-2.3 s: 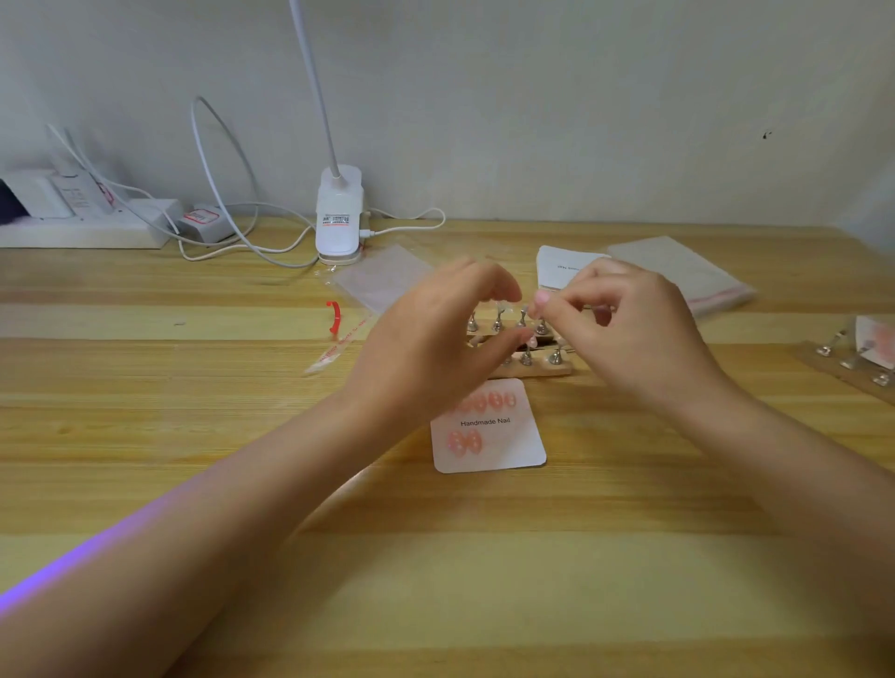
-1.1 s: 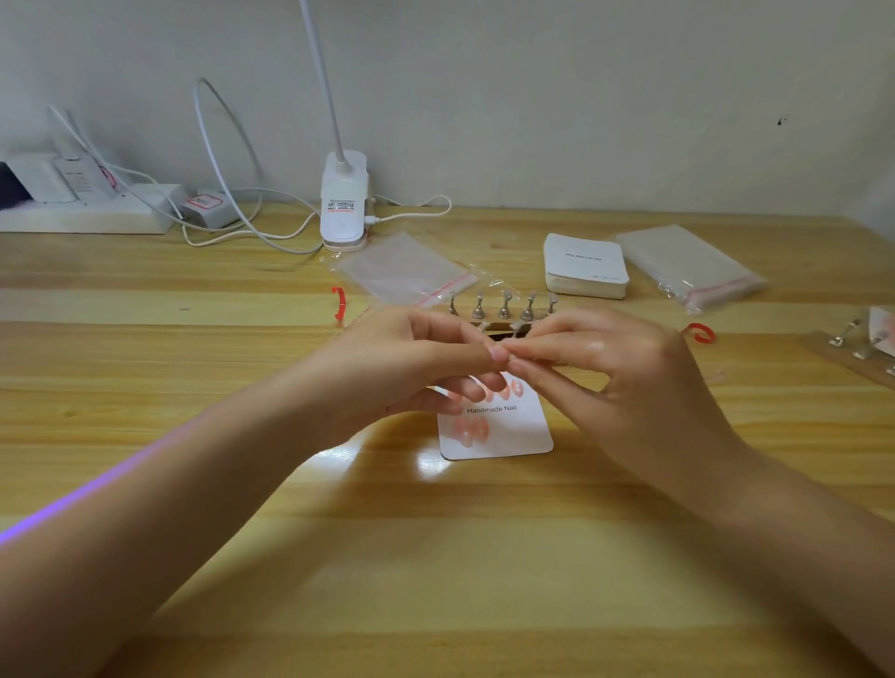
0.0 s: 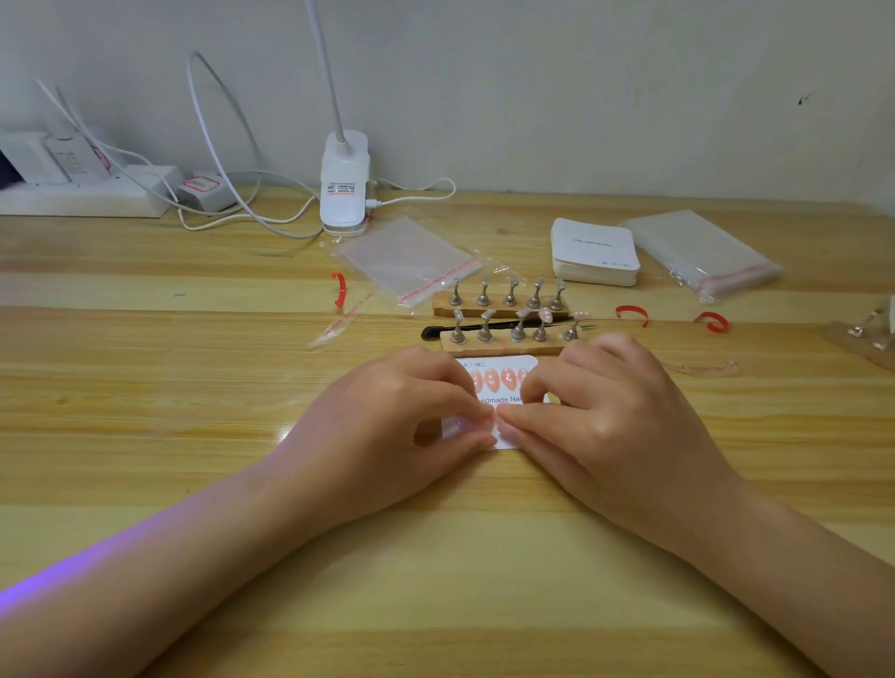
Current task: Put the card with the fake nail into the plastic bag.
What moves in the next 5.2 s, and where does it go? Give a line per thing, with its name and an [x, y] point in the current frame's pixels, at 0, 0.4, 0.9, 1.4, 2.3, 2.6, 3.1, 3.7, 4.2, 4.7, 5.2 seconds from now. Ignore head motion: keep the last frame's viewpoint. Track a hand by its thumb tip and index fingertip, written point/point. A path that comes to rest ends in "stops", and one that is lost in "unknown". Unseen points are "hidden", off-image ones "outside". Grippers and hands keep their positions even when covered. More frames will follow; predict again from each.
wooden nail stand with metal pegs: [510, 343] [510, 343] [510, 343] [510, 343] [543, 342] [544, 341] [540, 341] [520, 342] stops
pink fake nail: [545, 316] [545, 316] [545, 316] [545, 316] [546, 311] [548, 309] [578, 262] [519, 399] [511, 410] [510, 415] [517, 420]
left hand: [503, 438]/[493, 428] [502, 433]/[492, 424] [495, 431]/[497, 388] [505, 432]/[501, 385] [554, 324]/[556, 267] [548, 322]/[551, 273] [551, 325]/[559, 266] [504, 439]/[495, 412] [494, 447]/[504, 422] stops
right hand: [509, 396]/[524, 412] [510, 410]/[525, 423] [523, 404]/[507, 415] [516, 409]/[526, 441] [549, 321]/[554, 319] [553, 305]/[559, 316] [582, 245]/[565, 265] [529, 401]/[522, 412] [523, 408]/[517, 411] [528, 412]/[535, 424] [545, 411]/[520, 420]

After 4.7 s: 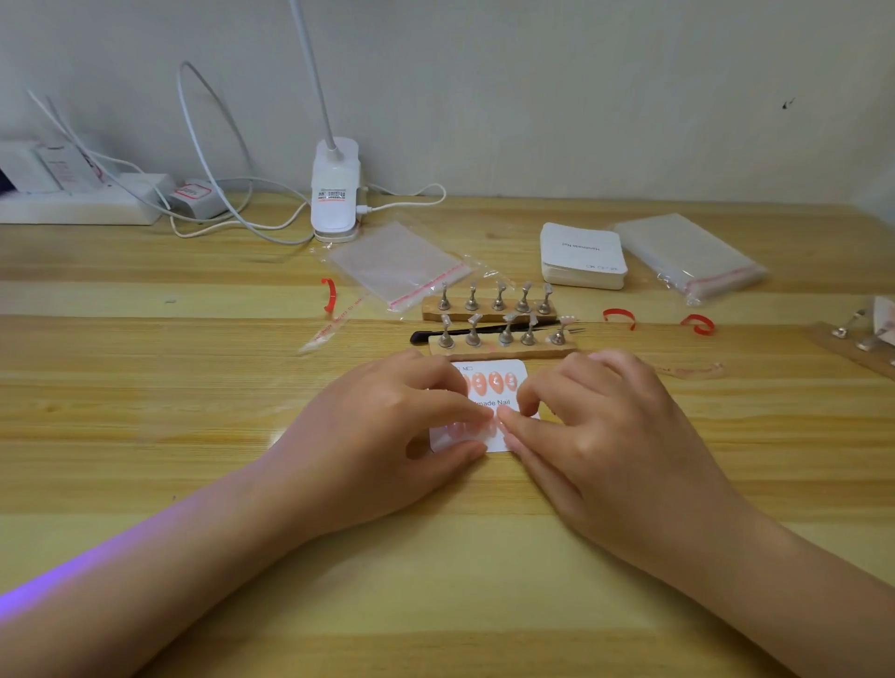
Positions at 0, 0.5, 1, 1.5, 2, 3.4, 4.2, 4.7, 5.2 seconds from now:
wooden nail stand with metal pegs: [501, 347] [501, 347] [501, 347] [501, 347] [539, 345] [503, 346] stops
small pink fake nail: [564, 322] [564, 322] [564, 322] [564, 322] [564, 319] [552, 319] [534, 401] [521, 412] [519, 418]
left hand: [482, 452]/[490, 431] [481, 449]/[489, 430] [490, 440]/[500, 412] [534, 342]/[546, 305] [560, 320]/[570, 281] [562, 330]/[557, 339] [507, 424]/[502, 410] [499, 446]/[513, 428] [499, 440]/[514, 426]
right hand: [513, 415]/[521, 427] [529, 414]/[506, 423] [534, 388]/[516, 412] [559, 312]/[575, 312] [553, 293]/[565, 308] [553, 311]/[558, 322] [541, 402]/[537, 403] [536, 400]/[558, 422] [535, 407]/[557, 429]

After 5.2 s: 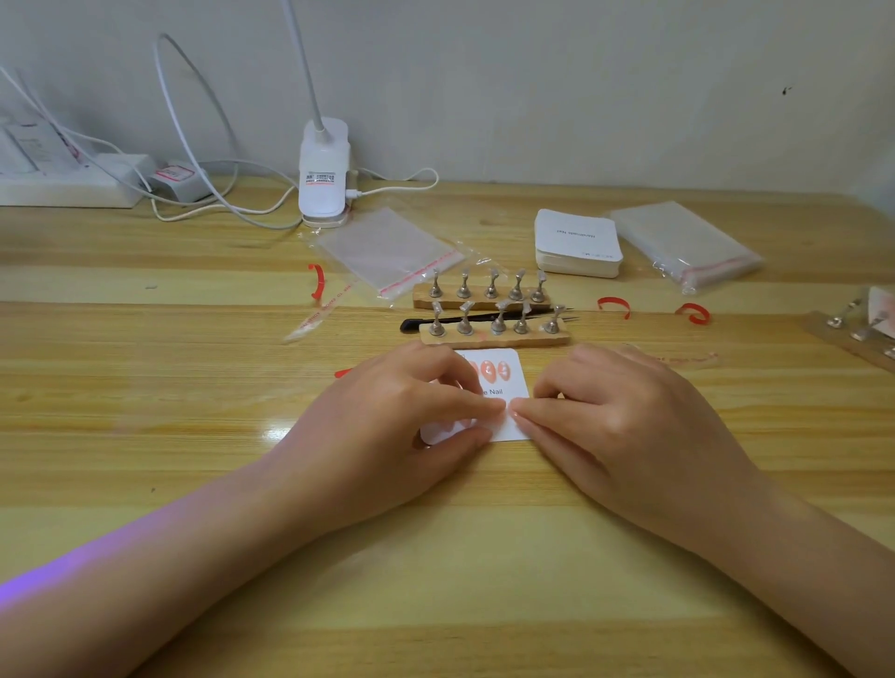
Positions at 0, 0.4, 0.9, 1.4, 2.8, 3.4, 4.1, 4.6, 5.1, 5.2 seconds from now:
white nail display card: [477, 394] [477, 394] [476, 395] [480, 397] [488, 357] [527, 371] [481, 416] stops
clear plastic bag: [389, 252] [389, 252] [389, 252] [389, 252] [389, 252] [389, 252] [400, 238] [397, 234] stops
pink fake nail: [483, 413] [483, 413] [483, 413] [486, 416] hidden [531, 395] [499, 432] [507, 427] stops
pink fake nail: [497, 413] [497, 413] [497, 413] [501, 416] hidden [547, 396] [514, 431] [519, 417] stops
small pink fake nail: [510, 408] [515, 411] [514, 413] [518, 415] hidden hidden hidden [530, 405] stops
left hand: [489, 430]/[506, 416] [488, 438]/[490, 383] [465, 437]/[483, 410] [465, 441]/[489, 400] [505, 390]/[523, 367] [409, 286]/[414, 298] [427, 280]/[422, 279] [395, 232]/[399, 234] stops
right hand: [527, 397]/[549, 419] [541, 401]/[520, 405] [536, 416]/[522, 423] [541, 392]/[527, 399] [507, 380]/[539, 292] [559, 389]/[554, 323] [502, 404]/[478, 401] [449, 225]/[435, 236] [436, 258]/[414, 249] [442, 252]/[437, 254]

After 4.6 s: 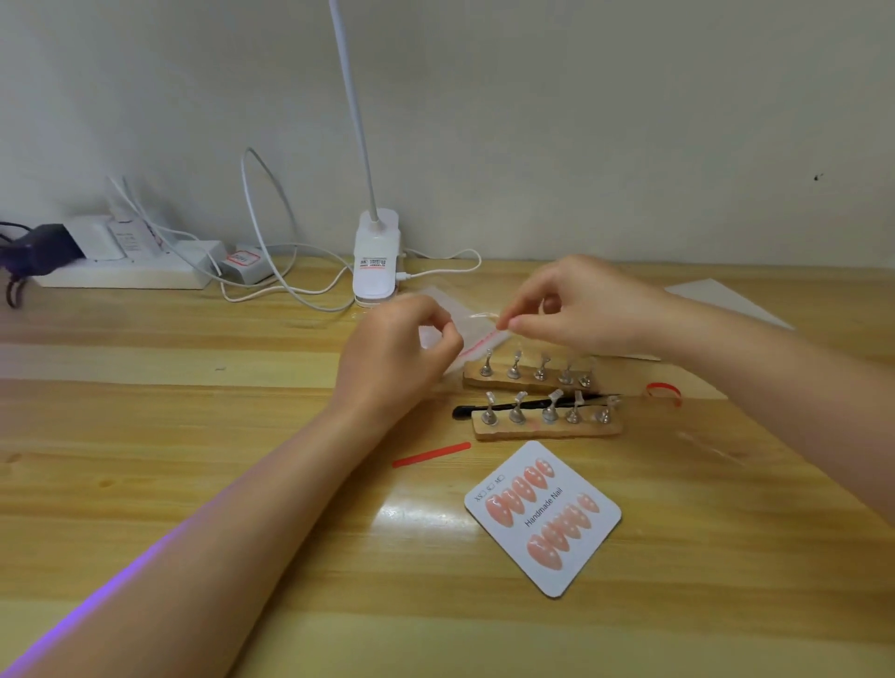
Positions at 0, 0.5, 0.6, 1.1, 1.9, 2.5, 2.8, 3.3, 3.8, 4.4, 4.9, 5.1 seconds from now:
white nail display card: [543, 516] [543, 516] [543, 516] [543, 516] [543, 516] [530, 511] [534, 573] [537, 579] stops
clear plastic bag: [450, 324] [446, 316] [446, 316] [452, 317] [558, 332] [456, 364] [430, 380] [399, 449] [385, 483] stops
wooden nail stand with metal pegs: [531, 377] [531, 377] [531, 377] [531, 377] [531, 377] [531, 377] [531, 377] [531, 377] [538, 377] [542, 375] [546, 372] [606, 352]
pink fake nail: [566, 527] [566, 527] [566, 527] [566, 527] [566, 527] [567, 565] [567, 587] stops
pink fake nail: [578, 517] [578, 517] [578, 517] [578, 517] [578, 517] [578, 554] [579, 575] stops
small pink fake nail: [589, 503] [589, 503] [589, 503] [589, 503] [589, 503] [588, 538] [588, 557] stops
left hand: [448, 322]/[451, 323] [448, 317]/[451, 323] [450, 318]/[452, 324] [450, 315]/[455, 319] [556, 389]/[559, 284] [440, 356]/[443, 361] [429, 360]/[446, 380] [412, 423]/[409, 419] [481, 422]/[487, 374] [504, 433]/[494, 399] [504, 432]/[496, 409] [500, 426]/[494, 409]
right hand: [501, 318]/[487, 327] [483, 341]/[461, 331] [489, 335]/[482, 336] [495, 313]/[490, 319] [622, 347]/[605, 356] [558, 612]/[524, 553] [601, 548]/[545, 504] [610, 380]/[601, 377] [574, 365]/[576, 371] [577, 368]/[581, 363] [591, 373]/[583, 362] [657, 365]/[642, 340]

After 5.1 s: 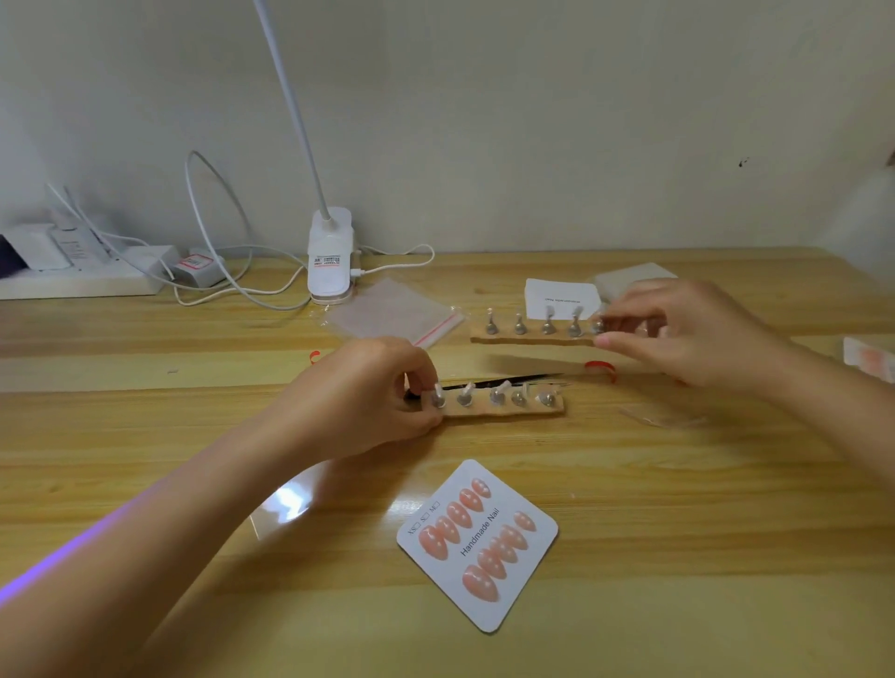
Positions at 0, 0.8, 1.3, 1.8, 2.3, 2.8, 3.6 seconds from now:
white nail display card: [478, 541] [478, 541] [478, 541] [478, 541] [487, 493] [517, 477] [517, 477]
clear plastic bag: [310, 478] [310, 478] [310, 478] [310, 478] [342, 441] [436, 378] [503, 418]
wooden nail stand with metal pegs: [494, 401] [794, 460] [832, 450] [805, 452] stops
wooden nail stand with metal pegs: [540, 333] [784, 416] [833, 430] [798, 436] stops
left hand: [446, 408]/[440, 393] [714, 428]/[718, 403] [740, 403]/[731, 400] [487, 325]/[505, 303] [386, 461]/[372, 419] [422, 391]/[451, 352] [523, 386]/[510, 383]
right hand: [590, 343]/[578, 320] [818, 447]/[816, 426] [886, 466]/[879, 451] [669, 477]/[656, 458] [486, 575]/[484, 518] [518, 363]/[466, 399] [478, 425]/[490, 436]

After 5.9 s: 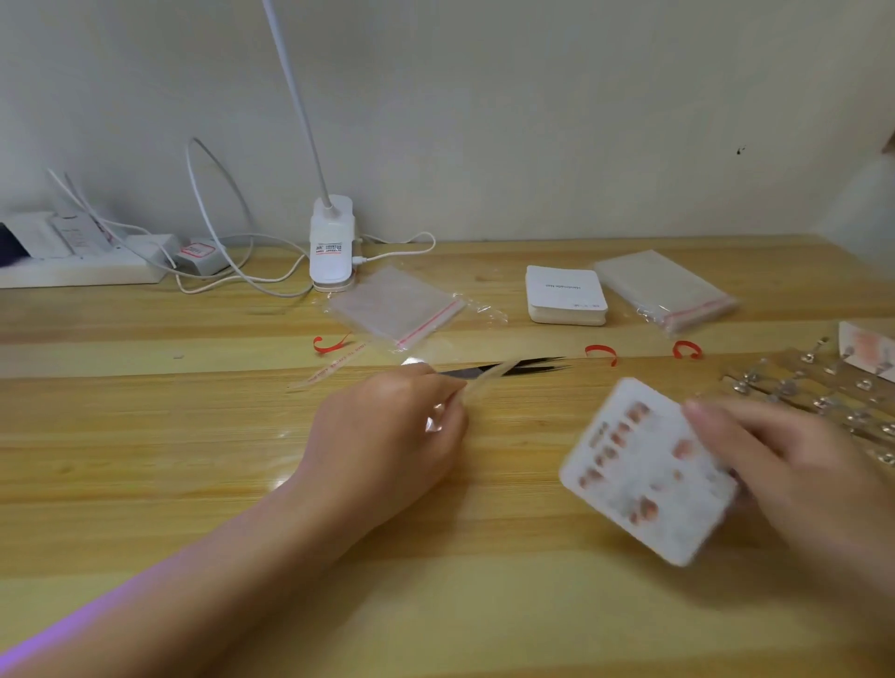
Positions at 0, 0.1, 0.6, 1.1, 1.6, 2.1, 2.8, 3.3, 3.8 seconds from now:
white nail display card: hidden hidden [542, 373] [527, 406] [520, 407] [499, 402] [432, 381] [465, 428] [502, 483]
clear plastic bag: hidden hidden [445, 391] [458, 390] [476, 404] [458, 396] [447, 382] [538, 395] [498, 457]

